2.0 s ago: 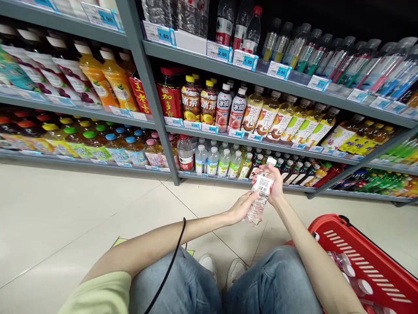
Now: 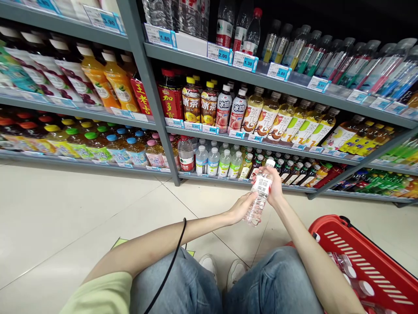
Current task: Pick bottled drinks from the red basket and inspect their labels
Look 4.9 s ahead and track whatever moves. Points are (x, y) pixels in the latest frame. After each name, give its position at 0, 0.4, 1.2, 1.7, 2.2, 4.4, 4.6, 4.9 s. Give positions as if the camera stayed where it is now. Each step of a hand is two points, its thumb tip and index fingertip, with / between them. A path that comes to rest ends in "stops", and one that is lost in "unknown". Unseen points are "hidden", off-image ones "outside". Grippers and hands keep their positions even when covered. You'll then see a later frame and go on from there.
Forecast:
clear water bottle with white cap: (260, 192) (260, 192) (261, 192) (260, 193) (260, 193) (257, 198) (258, 199) (255, 202)
right hand: (267, 166)/(261, 168) (266, 166)/(261, 168) (266, 167)/(261, 169) (266, 167)/(261, 169) (266, 168)/(261, 169) (260, 172)/(259, 174) (261, 174)/(262, 175) (259, 177)/(261, 177)

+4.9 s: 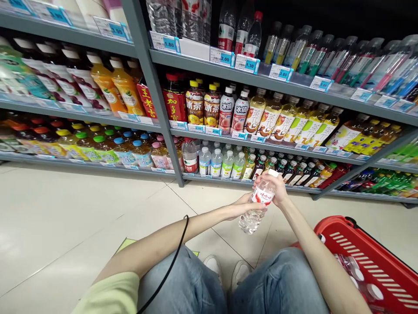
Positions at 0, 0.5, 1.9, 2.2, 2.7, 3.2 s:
left hand: (267, 208)/(266, 203) (266, 204)/(264, 205) (266, 203)/(264, 205) (265, 199)/(262, 204) (265, 198)/(262, 204) (263, 207)/(255, 201)

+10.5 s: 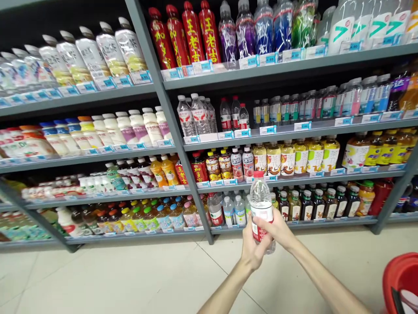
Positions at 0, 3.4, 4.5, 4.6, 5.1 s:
red-capped water bottle with red and white label: (262, 214) (279, 224) (285, 235) (285, 234) (281, 232)
left hand: (269, 230)/(265, 214) (270, 228)/(275, 218) (270, 234)/(293, 260) (270, 232)/(292, 259) (269, 227)/(285, 243)
right hand: (255, 218)/(254, 210) (286, 194)/(272, 202) (291, 194)/(281, 199) (290, 194)/(282, 198) (283, 191)/(281, 198)

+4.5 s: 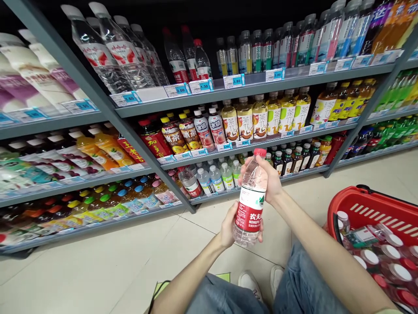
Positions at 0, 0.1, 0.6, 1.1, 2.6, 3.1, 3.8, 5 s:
left hand: (237, 200)/(259, 218) (237, 199)/(259, 218) (236, 193)/(253, 204) (242, 194)/(253, 201) stops
right hand: (257, 156)/(247, 163) (255, 156)/(248, 163) (250, 154)/(248, 162) (249, 160)/(252, 165) stops

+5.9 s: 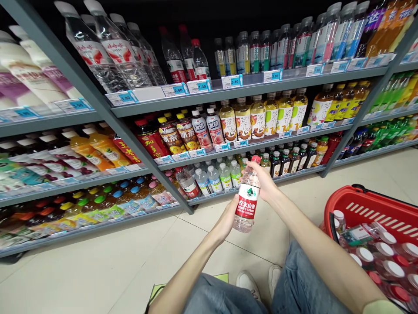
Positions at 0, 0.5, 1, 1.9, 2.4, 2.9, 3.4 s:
left hand: (238, 192)/(251, 204) (257, 212)/(251, 202) (259, 214)/(250, 204) (259, 214)/(250, 201) (256, 219)/(245, 195) (261, 241)/(261, 219) (263, 239)/(265, 223)
right hand: (246, 163)/(248, 167) (246, 163)/(248, 167) (246, 163)/(248, 167) (248, 161)/(250, 165) (249, 158)/(252, 162) (255, 164)/(249, 166) (252, 161)/(249, 164)

